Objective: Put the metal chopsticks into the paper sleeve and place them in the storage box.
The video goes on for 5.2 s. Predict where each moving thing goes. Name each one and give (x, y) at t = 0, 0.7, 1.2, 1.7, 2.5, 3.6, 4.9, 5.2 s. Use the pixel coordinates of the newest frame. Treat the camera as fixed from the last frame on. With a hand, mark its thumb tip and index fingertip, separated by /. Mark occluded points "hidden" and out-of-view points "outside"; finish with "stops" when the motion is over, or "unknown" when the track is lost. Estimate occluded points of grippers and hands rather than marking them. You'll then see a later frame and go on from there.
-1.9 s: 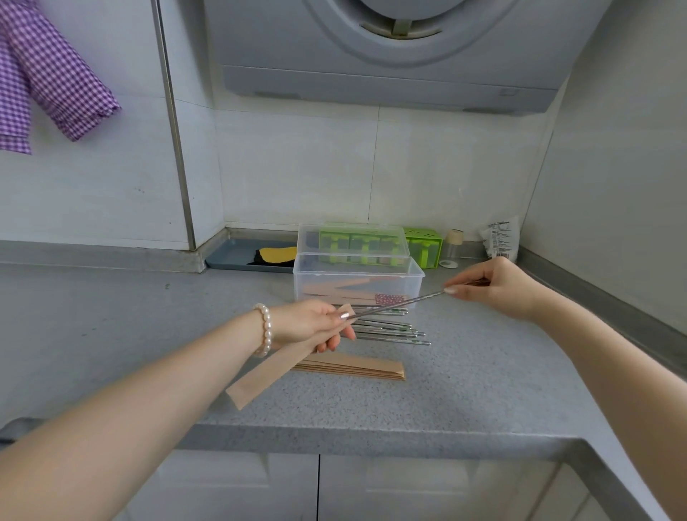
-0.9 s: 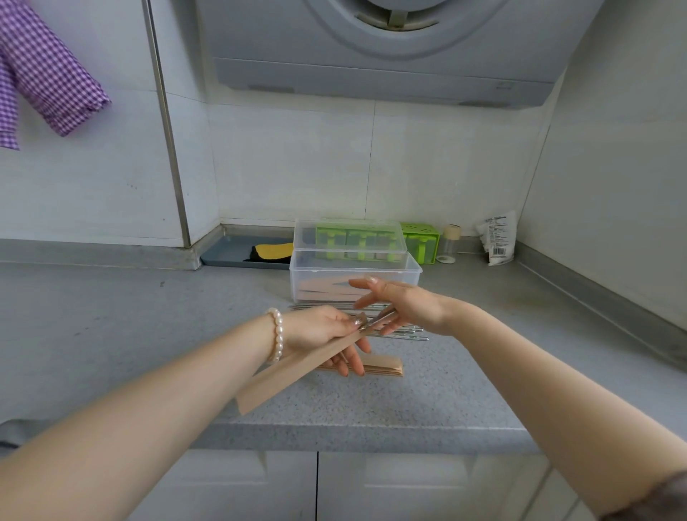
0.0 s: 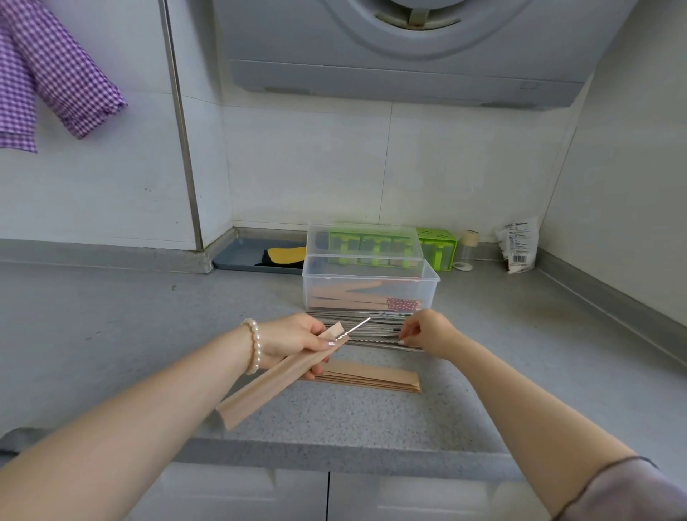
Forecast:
brown paper sleeve: (283, 376) (291, 373) (302, 373) (315, 369) (326, 360) (355, 296) hidden hidden
brown paper sleeve: hidden hidden hidden hidden hidden (356, 373) (360, 365) (355, 346)
metal chopstick: (346, 334) (357, 336) (373, 343) (385, 344) (393, 333) hidden hidden hidden
metal chopstick: (370, 343) (424, 316) (408, 328) (388, 340) (395, 329) hidden hidden hidden
metal chopstick: hidden (393, 348) (393, 348) (393, 348) (393, 348) (393, 348) (415, 302) (401, 301)
left hand: (334, 343)/(335, 348) (333, 359)/(342, 352) (348, 363)/(355, 357) (364, 362)/(370, 357) (370, 351)/(378, 348) (344, 334)/(348, 329) (364, 360)/(364, 350) (364, 336)/(361, 339)
right hand: (401, 341)/(401, 339) (482, 299)/(477, 300) (462, 304)/(458, 302) (413, 329)/(398, 317) (419, 321)/(413, 319) (404, 260)/(407, 274) (437, 311)/(430, 311) (424, 315)/(419, 321)

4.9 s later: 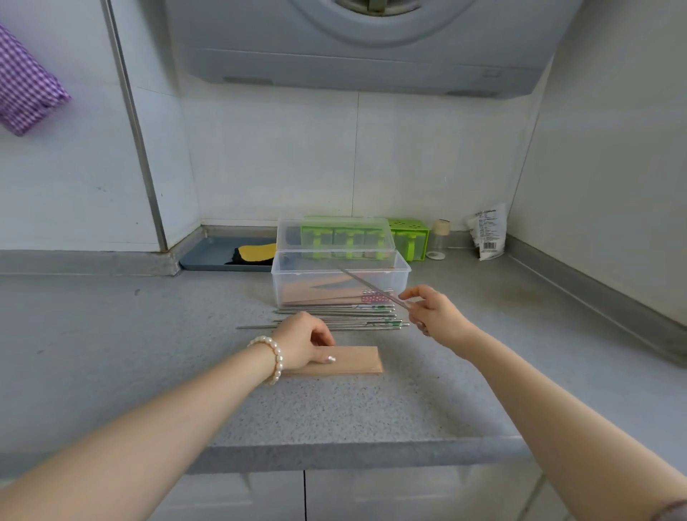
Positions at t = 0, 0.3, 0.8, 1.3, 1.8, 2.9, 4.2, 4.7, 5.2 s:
brown paper sleeve: (333, 360) (326, 342) (320, 326) (293, 336) (273, 346) (267, 374) (260, 383) stops
metal chopstick: (384, 293) (370, 293) (363, 240) (366, 272) (405, 293) (398, 309) (335, 329) stops
metal chopstick: hidden hidden hidden hidden hidden hidden (346, 328) (345, 326) (346, 309)
left hand: (336, 355)/(336, 345) (334, 331)/(330, 334) (345, 325)/(339, 311) (337, 337)/(335, 314) (322, 315)/(325, 312) (343, 371)/(326, 351) (329, 343)/(316, 346) (319, 349)/(313, 348) (317, 346)/(316, 346)
right hand: (407, 302)/(400, 302) (393, 306)/(388, 312) (387, 279)/(377, 282) (397, 291)/(391, 290) (463, 289)/(460, 288) (448, 297)/(443, 297) (406, 289)/(408, 292) (381, 330)/(385, 327) (397, 310)/(398, 314)

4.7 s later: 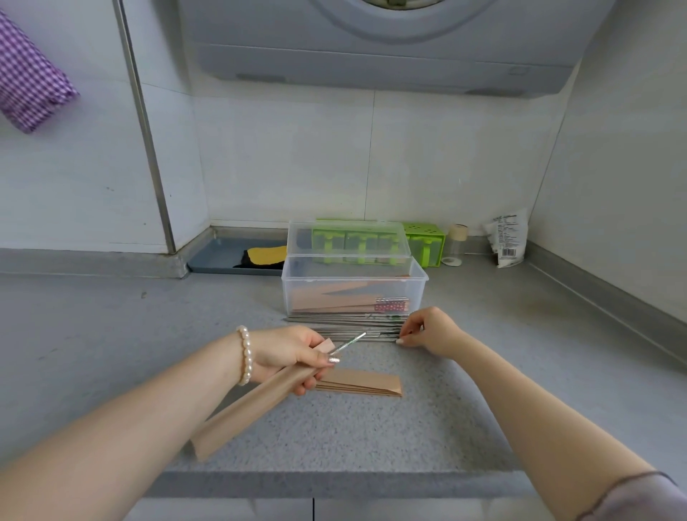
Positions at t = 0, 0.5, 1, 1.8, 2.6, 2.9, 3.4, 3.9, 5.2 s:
brown paper sleeve: (265, 400) (265, 397) (266, 399) (281, 400) (280, 399) (299, 382) (356, 263) (336, 301) hidden
brown paper sleeve: hidden hidden hidden hidden hidden hidden (336, 375) (336, 375) (337, 355)
metal chopstick: (343, 347) (345, 345) (351, 349) (368, 349) (364, 351) (375, 333) (410, 254) hidden hidden
metal chopstick: (360, 341) (363, 324) (417, 327) (380, 354) (366, 356) (375, 336) (407, 251) hidden hidden
metal chopstick: hidden hidden hidden hidden hidden hidden hidden (363, 337) (376, 290)
left hand: (332, 365)/(326, 364) (330, 362)/(329, 361) (337, 366)/(341, 363) (352, 371)/(355, 365) (348, 373)/(356, 368) (365, 353)/(367, 346) (317, 297)/(318, 299) (333, 342)/(334, 343) (344, 350)/(336, 346)
right hand: (397, 342)/(400, 339) (415, 322)/(415, 327) (477, 277)/(477, 293) (403, 280)/(382, 286) (371, 305)/(363, 312) (391, 316)/(391, 323) (428, 243)/(430, 249) (390, 252)/(408, 272) (396, 320)/(406, 329)

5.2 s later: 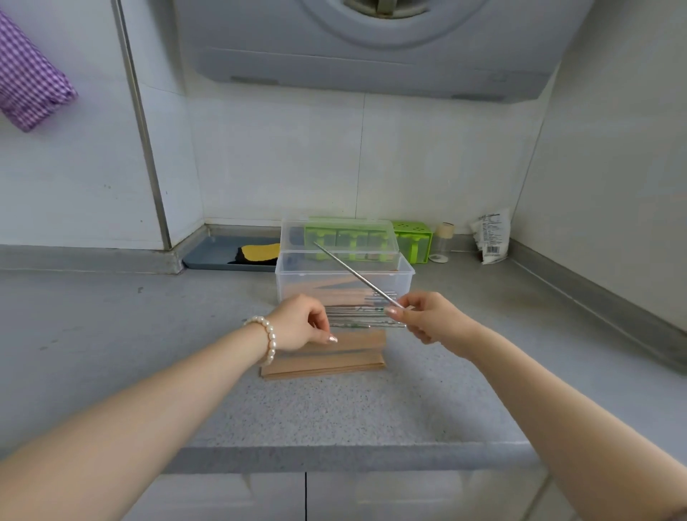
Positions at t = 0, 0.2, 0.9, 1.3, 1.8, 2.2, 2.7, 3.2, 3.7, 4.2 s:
brown paper sleeve: (327, 342) (335, 328) (315, 322) (318, 323) (288, 347) (270, 360) (276, 360) (275, 365) (279, 375) (278, 382)
metal chopstick: (365, 281) (361, 287) (393, 249) (395, 234) (358, 253) (389, 293) (392, 292) (392, 294) (373, 323) (373, 332)
left hand: (335, 337)/(327, 333) (338, 321)/(330, 320) (319, 327)/(319, 330) (335, 337)/(328, 322) (343, 332)/(337, 324) (332, 327)/(329, 329) (324, 317)/(331, 324) (329, 325)/(331, 327) (338, 333)/(342, 358) (340, 343)/(343, 367)
right hand: (382, 309)/(392, 318) (367, 299)/(383, 329) (372, 314)/(394, 307) (369, 309)/(402, 296) (392, 259)/(409, 303) (428, 279)/(456, 288) (425, 274)/(454, 277) (424, 277)/(453, 279) (401, 289)/(420, 301) (411, 295)/(396, 282)

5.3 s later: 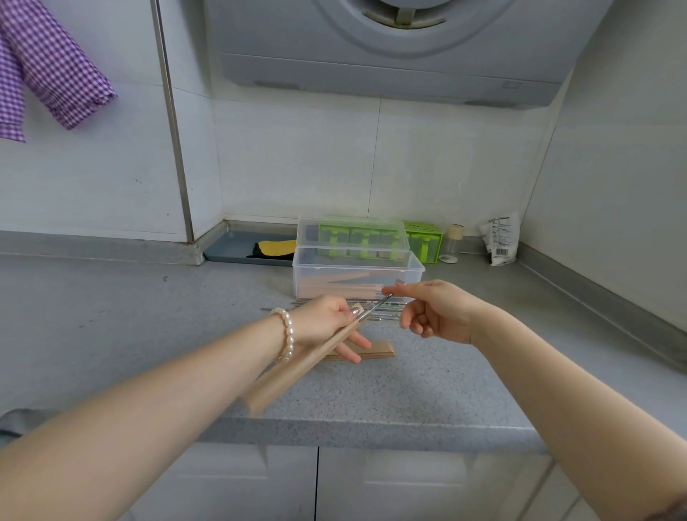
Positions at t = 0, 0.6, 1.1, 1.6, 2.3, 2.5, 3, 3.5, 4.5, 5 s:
brown paper sleeve: (303, 362) (281, 356) (277, 359) (277, 356) (275, 352) (291, 352) (298, 350) (313, 335) (338, 286) hidden
metal chopstick: (367, 313) (335, 300) (345, 312) (347, 317) (351, 320) (364, 324) (370, 319) (379, 299) hidden hidden
metal chopstick: hidden (361, 314) (343, 311) (382, 267) (410, 301) (398, 309) (372, 313) (378, 290) hidden hidden
left hand: (358, 309)/(356, 325) (328, 299)/(326, 317) (331, 329)/(325, 329) (325, 338)/(325, 335) (326, 340)/(328, 336) (345, 341)/(345, 338) (353, 337)/(352, 335) (362, 310)/(357, 300) (346, 356)/(343, 338) (343, 355)/(343, 337)
right hand: (394, 285)/(381, 294) (394, 312)/(397, 313) (368, 319)/(372, 318) (433, 280)/(427, 279) (476, 282)/(473, 282) (452, 286)/(447, 287) (385, 304)/(372, 288) (400, 284)/(397, 285) (395, 255)/(397, 260) (391, 321)/(395, 319)

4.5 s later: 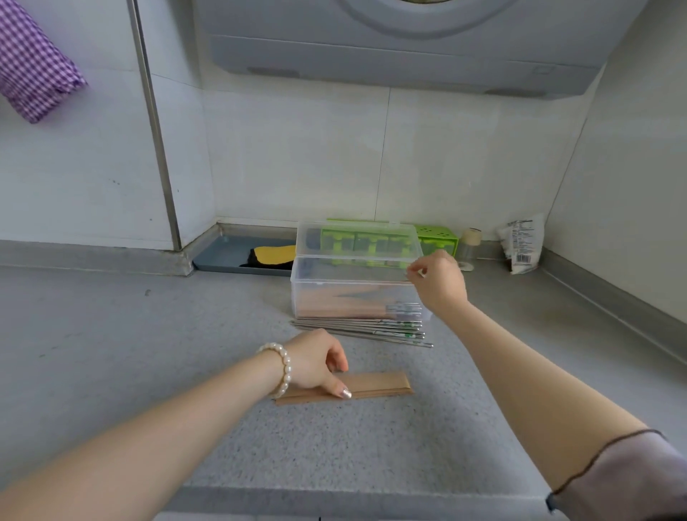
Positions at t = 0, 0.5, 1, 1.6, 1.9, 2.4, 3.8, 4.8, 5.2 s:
brown paper sleeve: (346, 384) (349, 382) (344, 360) (328, 379) (309, 401) (287, 393) (298, 425) (296, 404) (283, 393)
metal chopstick: (370, 338) (367, 336) (383, 289) (416, 256) (410, 253) (378, 315) (397, 375) (372, 349) (358, 345)
left hand: (352, 393)/(349, 368) (349, 390)/(349, 368) (351, 351)/(342, 348) (359, 364)/(354, 364) (370, 356)/(362, 350) (333, 349)/(346, 334) (379, 360)/(377, 395) (360, 342)/(360, 369) (340, 353)/(339, 365)
right hand: (408, 268)/(411, 273) (404, 345)/(409, 342) (417, 307)/(412, 313) (391, 335)/(406, 333) (365, 341)/(406, 329) (421, 300)/(457, 330) (426, 303)/(413, 324) (427, 297)/(426, 306) (408, 324)/(402, 322)

